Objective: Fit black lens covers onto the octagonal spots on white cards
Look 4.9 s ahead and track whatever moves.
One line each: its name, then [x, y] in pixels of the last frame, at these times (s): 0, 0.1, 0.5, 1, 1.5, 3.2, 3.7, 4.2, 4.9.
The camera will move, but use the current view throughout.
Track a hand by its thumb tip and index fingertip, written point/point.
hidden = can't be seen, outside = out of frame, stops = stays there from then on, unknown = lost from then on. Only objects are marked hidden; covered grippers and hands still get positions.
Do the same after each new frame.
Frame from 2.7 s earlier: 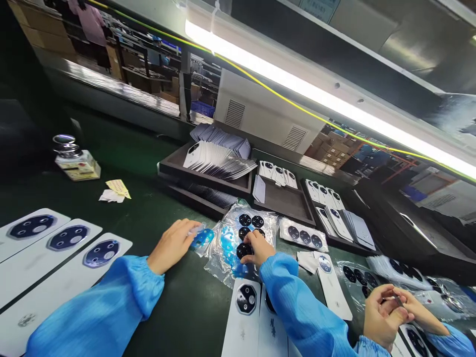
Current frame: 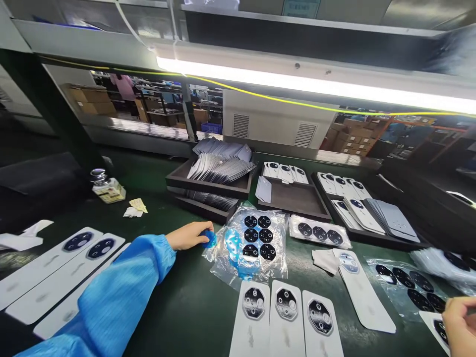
white card with octagonal spot: [251, 323] [251, 323] [251, 323] [251, 323] [251, 323] [249, 339] [246, 314] stops
black round lens cover: [251, 251] [251, 251] [251, 251] [250, 252] [248, 255] hidden [276, 295] [276, 288] [272, 286]
left hand: [207, 238]/[210, 237] [210, 233]/[212, 235] [235, 234]/[238, 230] [233, 244]/[239, 247] [234, 252]/[239, 251] [251, 301]/[250, 307] [245, 283]/[242, 293] [245, 278]/[242, 289] [244, 281]/[240, 289]

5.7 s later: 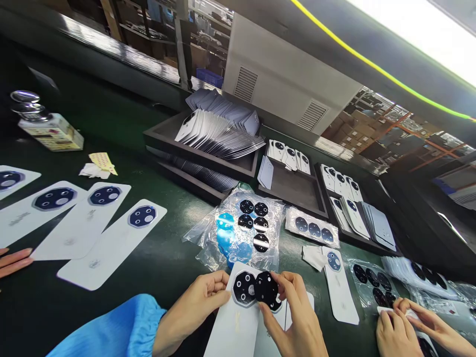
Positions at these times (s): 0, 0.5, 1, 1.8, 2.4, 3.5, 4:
white card with octagonal spot: [237, 316] [235, 317] [235, 316] [233, 315] [232, 316] [219, 318] [218, 319]
black round lens cover: [267, 289] [267, 288] [247, 287] [245, 285] [244, 285] [234, 283] [233, 283]
left hand: [239, 296]/[234, 297] [241, 293]/[234, 296] [244, 292]/[236, 295] [244, 290]/[240, 291] [242, 286]/[248, 278] [227, 277]/[230, 268] [228, 278]/[232, 269]
right hand: [268, 298]/[269, 275] [268, 296]/[269, 274] [253, 299]/[249, 273] [251, 297]/[247, 272] [252, 295]/[246, 270] [241, 287]/[238, 265] [238, 288]/[239, 262]

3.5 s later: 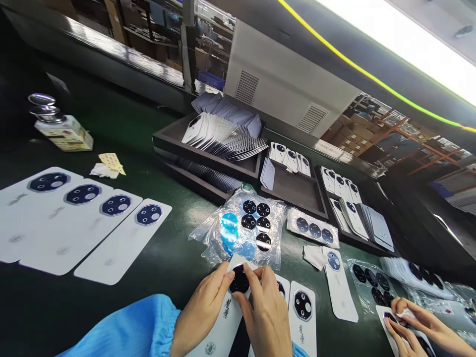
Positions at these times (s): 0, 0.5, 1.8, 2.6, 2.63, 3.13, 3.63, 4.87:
white card with octagonal spot: [226, 312] [226, 312] [224, 314] [218, 313] [218, 313] [218, 319] [224, 316] [274, 234]
black round lens cover: [239, 280] [239, 279] [238, 279] [231, 277] [231, 277] [230, 288] [237, 283] [264, 205]
left hand: [233, 273]/[235, 266] [234, 275]/[236, 267] [246, 288]/[240, 268] [240, 281]/[232, 265] [241, 279]/[232, 266] [243, 261]/[231, 273] [239, 281]/[234, 268] [223, 229]/[224, 219]
right hand: [247, 283]/[243, 262] [245, 283]/[244, 259] [251, 287]/[244, 284] [243, 294]/[235, 290] [243, 294]/[235, 291] [243, 284]/[242, 297] [249, 280]/[246, 289] [282, 240]/[282, 253]

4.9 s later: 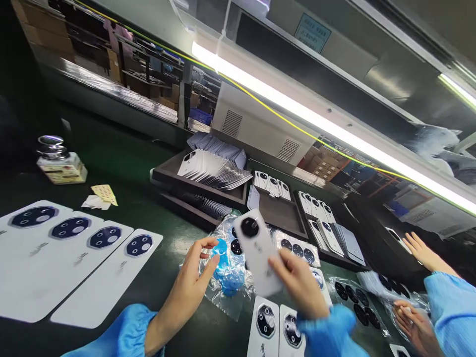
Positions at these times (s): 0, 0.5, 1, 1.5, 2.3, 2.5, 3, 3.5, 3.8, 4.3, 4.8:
white card with octagonal spot: [264, 334] [264, 334] [264, 334] [264, 334] [219, 326] [219, 319] [218, 309] [218, 306] [218, 306] [217, 305] [216, 309]
black round lens cover: [251, 265] [251, 265] [251, 265] [251, 265] [252, 265] [251, 265] [251, 264] [254, 264] [258, 265] [255, 273] [230, 287]

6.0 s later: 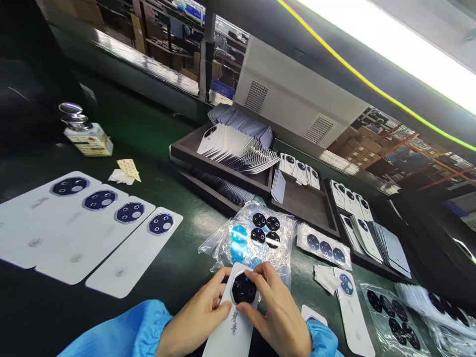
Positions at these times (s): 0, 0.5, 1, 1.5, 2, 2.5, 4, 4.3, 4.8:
white card with octagonal spot: [234, 320] [226, 322] [225, 325] [223, 322] [221, 327] [219, 327] [225, 334] [226, 338] [231, 330]
black round lens cover: [245, 289] [239, 289] [238, 291] [237, 289] [238, 290] [236, 292] [238, 304] [238, 306] [244, 296]
left hand: [242, 301]/[243, 276] [234, 282]/[235, 269] [236, 284]/[241, 277] [233, 276]/[235, 284] [245, 304]/[239, 284] [239, 310]/[241, 281] [250, 284]/[235, 289] [252, 285]/[229, 287] [241, 312]/[245, 294]
right hand: [248, 302]/[243, 274] [238, 301]/[238, 273] [234, 304]/[240, 277] [259, 284]/[255, 270] [252, 298]/[245, 310] [250, 299]/[245, 310] [250, 293]/[249, 305] [249, 293]/[249, 307] [256, 285]/[253, 298]

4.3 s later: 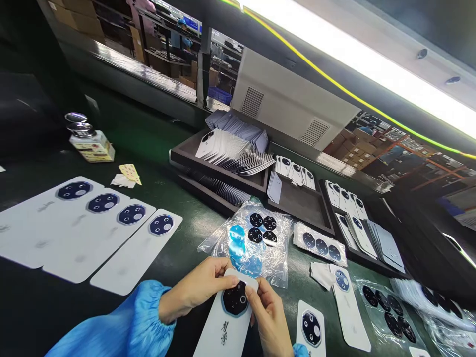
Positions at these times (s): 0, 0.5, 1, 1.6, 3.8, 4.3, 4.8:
white card with octagonal spot: [225, 326] [229, 320] [228, 315] [229, 317] hidden hidden hidden
white card with octagonal spot: [311, 336] [311, 336] [311, 336] [311, 336] [311, 336] [311, 336] [222, 320]
black round lens cover: [236, 297] [241, 289] [237, 285] [236, 287] hidden hidden hidden
left hand: [248, 277]/[227, 281] [239, 304]/[242, 288] [241, 267]/[234, 286] [241, 267]/[235, 285] unknown
right hand: [246, 284]/[247, 300] [252, 277]/[251, 291] [244, 293]/[238, 294] [244, 295]/[238, 297] unknown

